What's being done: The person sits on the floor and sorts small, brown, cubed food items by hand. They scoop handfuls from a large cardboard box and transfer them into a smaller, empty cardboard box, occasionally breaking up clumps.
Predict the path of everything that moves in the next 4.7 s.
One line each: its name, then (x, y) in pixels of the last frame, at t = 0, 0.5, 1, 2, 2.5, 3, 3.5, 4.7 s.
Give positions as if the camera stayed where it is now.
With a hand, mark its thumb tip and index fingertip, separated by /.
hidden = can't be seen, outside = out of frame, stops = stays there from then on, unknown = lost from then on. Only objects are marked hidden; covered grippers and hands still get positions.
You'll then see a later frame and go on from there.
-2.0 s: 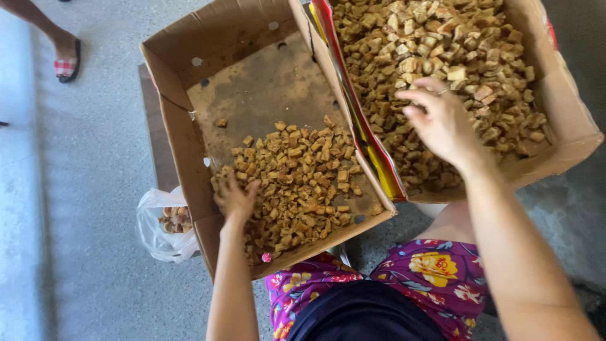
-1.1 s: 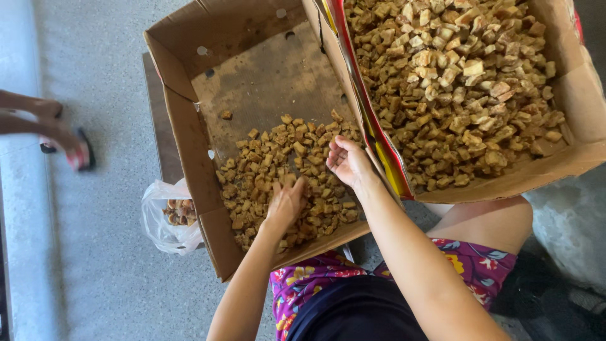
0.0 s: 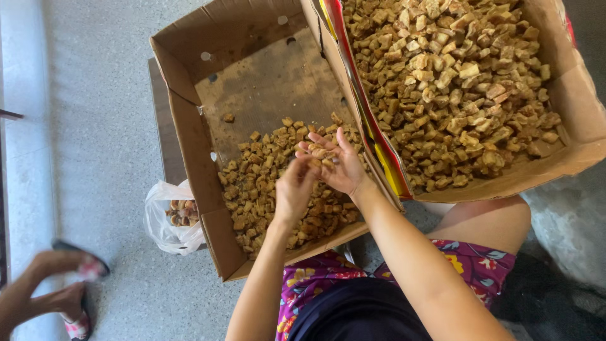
handful of brown food cubes: (321, 157) (312, 154) (335, 146) (339, 150) (332, 149) (317, 159) (318, 151) (322, 154)
left hand: (315, 168)/(313, 158) (290, 161)/(294, 154) (292, 164)/(290, 159) (324, 235)/(326, 205) (287, 193)/(273, 175) (304, 144)/(307, 140) (305, 233)/(289, 207) (282, 166)/(280, 153)
right hand: (343, 127)/(310, 134) (310, 159)/(297, 155) (304, 163)/(298, 166) (347, 127)/(336, 132) (340, 128)/(331, 130) (332, 132)/(304, 140) (334, 132)/(311, 129) (335, 132)/(322, 130)

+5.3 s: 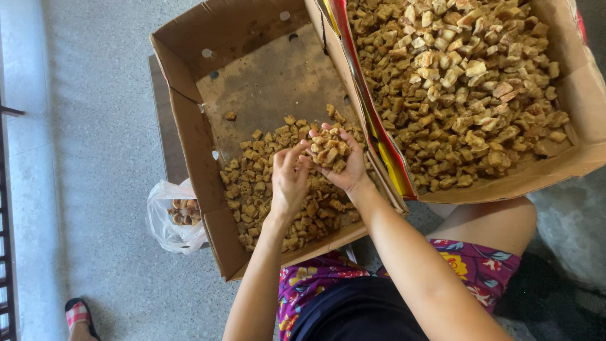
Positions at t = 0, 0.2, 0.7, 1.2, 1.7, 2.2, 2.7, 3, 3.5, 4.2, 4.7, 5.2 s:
handful of brown food cubes: (329, 150) (329, 152) (337, 146) (338, 148) (335, 153) (333, 150) (393, 118) (502, 70) hidden hidden hidden hidden
left hand: (301, 163)/(304, 148) (307, 153)/(310, 142) (275, 157)/(273, 150) (301, 214)/(296, 191) (319, 145)/(318, 131) (274, 159)/(274, 149) (273, 182)/(270, 173) (270, 182)/(267, 172) (364, 172)/(356, 142) (320, 179)/(333, 164) (345, 194)/(364, 184) (304, 150)/(321, 149)
right hand: (341, 131)/(322, 125) (340, 132)/(322, 127) (348, 126)/(333, 122) (350, 128)/(335, 127) (345, 133)/(323, 126) (349, 128)/(332, 128) (410, 85)/(398, 96) (526, 35)/(523, 38) (369, 132)/(369, 116) (365, 135)/(364, 127) stops

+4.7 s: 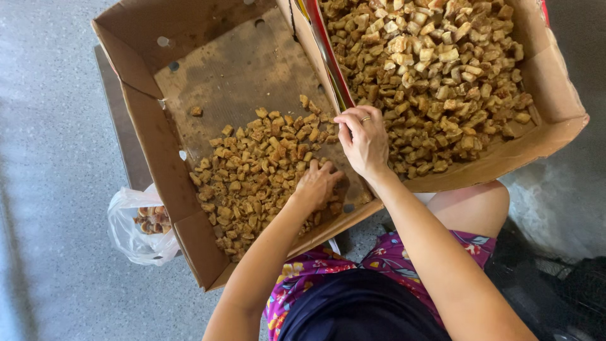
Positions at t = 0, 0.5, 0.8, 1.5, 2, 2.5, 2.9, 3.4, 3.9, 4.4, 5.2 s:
handful of brown food cubes: hidden (289, 164) (307, 159) (355, 143) (350, 143) (315, 144) (306, 155) (310, 151) (307, 154) (425, 60) hidden
left hand: (322, 185)/(341, 173) (279, 143)/(296, 142) (293, 147)/(301, 135) (362, 204)/(376, 197) (336, 214)/(345, 212) (266, 151)/(277, 146) (271, 156)/(277, 148) (267, 153)/(270, 149) (293, 149)/(300, 128) (240, 169)/(237, 160) (283, 149)/(277, 138)
right hand: (341, 125)/(341, 119) (340, 123)/(338, 118) (322, 130)/(302, 136) (338, 142)/(338, 137) (332, 143)/(333, 138) (325, 121)/(313, 124) (316, 130)/(305, 136) (322, 124)/(308, 130) (315, 128)/(299, 140) (433, 28)/(427, 36) (314, 125)/(312, 124)

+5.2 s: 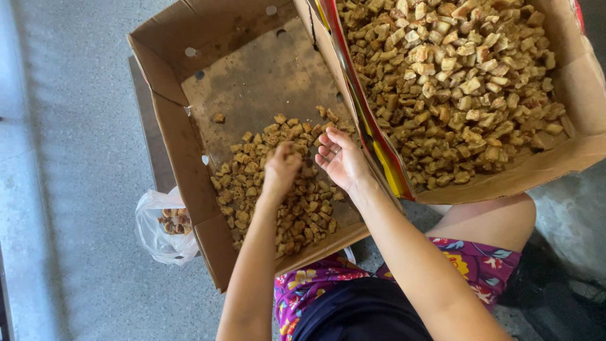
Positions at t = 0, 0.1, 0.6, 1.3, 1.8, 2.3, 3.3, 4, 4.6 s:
handful of brown food cubes: hidden hidden (317, 165) (326, 154) (327, 150) (318, 159) (325, 154) (322, 160) (475, 80)
left hand: (299, 155)/(293, 144) (283, 149)/(280, 147) (308, 147)/(305, 132) (262, 165)/(248, 150) (273, 177)/(264, 170) (294, 147)/(299, 138) (317, 150)/(316, 129) (284, 143)/(289, 140) (277, 122)/(286, 113)
right hand: (329, 133)/(328, 132) (329, 134)/(326, 134) (330, 132)/(303, 139) (327, 135)/(316, 134) (337, 126)/(318, 128) (333, 129)/(304, 135) (333, 129)/(313, 132) (329, 133)/(313, 141) (496, 58)/(526, 25)

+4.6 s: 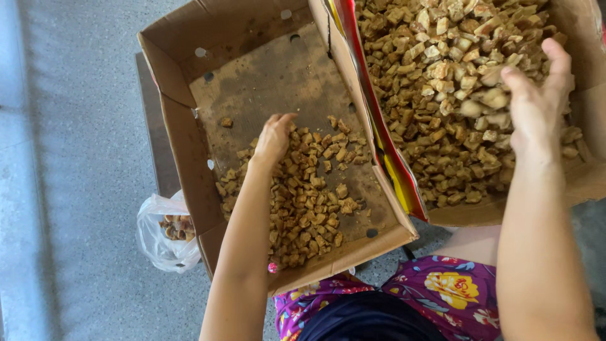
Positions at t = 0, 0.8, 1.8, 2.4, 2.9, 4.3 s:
handful of brown food cubes: hidden hidden (312, 140) (344, 140) (366, 129) (391, 120)
left hand: (285, 124)/(294, 115) (320, 150)/(323, 133) (297, 129)/(297, 125) (291, 140)/(290, 129) (334, 173)/(339, 146) (295, 155)/(299, 147)
right hand: (517, 73)/(550, 42) (350, 145)/(335, 127) (330, 117)/(309, 122) (340, 125)/(335, 124) (380, 107)/(359, 96) (402, 89)/(394, 102)

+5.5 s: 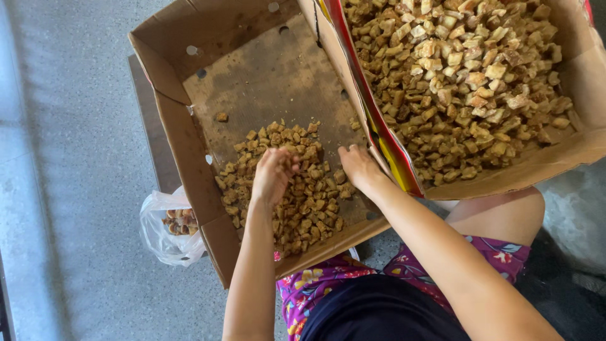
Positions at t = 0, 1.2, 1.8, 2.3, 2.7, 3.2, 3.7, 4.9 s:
handful of brown food cubes: hidden hidden hidden (293, 164) (325, 154) (331, 156) (333, 144) (337, 147)
left hand: (287, 149)/(290, 152) (292, 176)/(291, 168) (311, 151)/(312, 141) (285, 156)/(289, 151) (315, 144)/(318, 132) (329, 140)/(342, 132) (314, 188)/(319, 186) (286, 137)/(287, 127)
right hand: (352, 165)/(347, 152) (350, 170)/(343, 149) (341, 155)/(345, 143) (329, 159)/(330, 149) (342, 128)/(317, 135) (343, 128)/(313, 131) (353, 118)/(326, 119) (351, 122)/(330, 125)

